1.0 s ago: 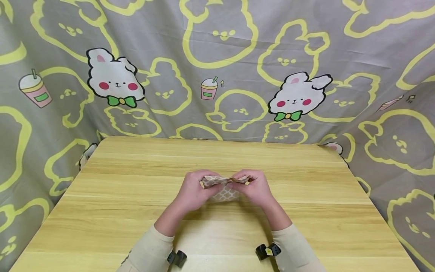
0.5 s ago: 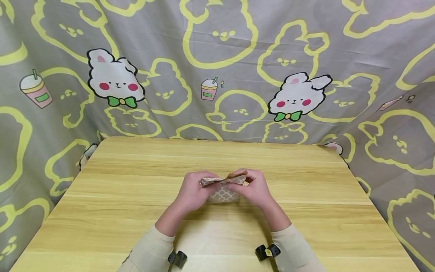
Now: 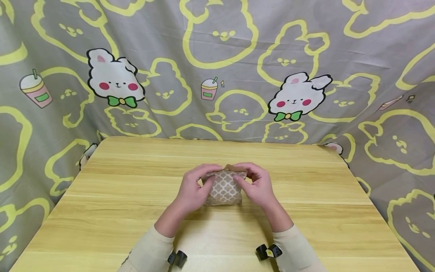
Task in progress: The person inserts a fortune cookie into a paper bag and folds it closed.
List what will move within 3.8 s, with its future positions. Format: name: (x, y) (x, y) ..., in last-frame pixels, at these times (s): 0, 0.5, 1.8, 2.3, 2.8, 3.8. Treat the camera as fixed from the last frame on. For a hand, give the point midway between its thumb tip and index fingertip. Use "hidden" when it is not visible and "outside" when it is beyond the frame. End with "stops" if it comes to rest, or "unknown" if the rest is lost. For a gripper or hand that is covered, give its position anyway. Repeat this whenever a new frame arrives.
left hand: (218, 175) (217, 180) (223, 179) (218, 176) (222, 179) (203, 176)
right hand: (235, 174) (234, 179) (231, 178) (245, 172) (228, 180) (233, 178)

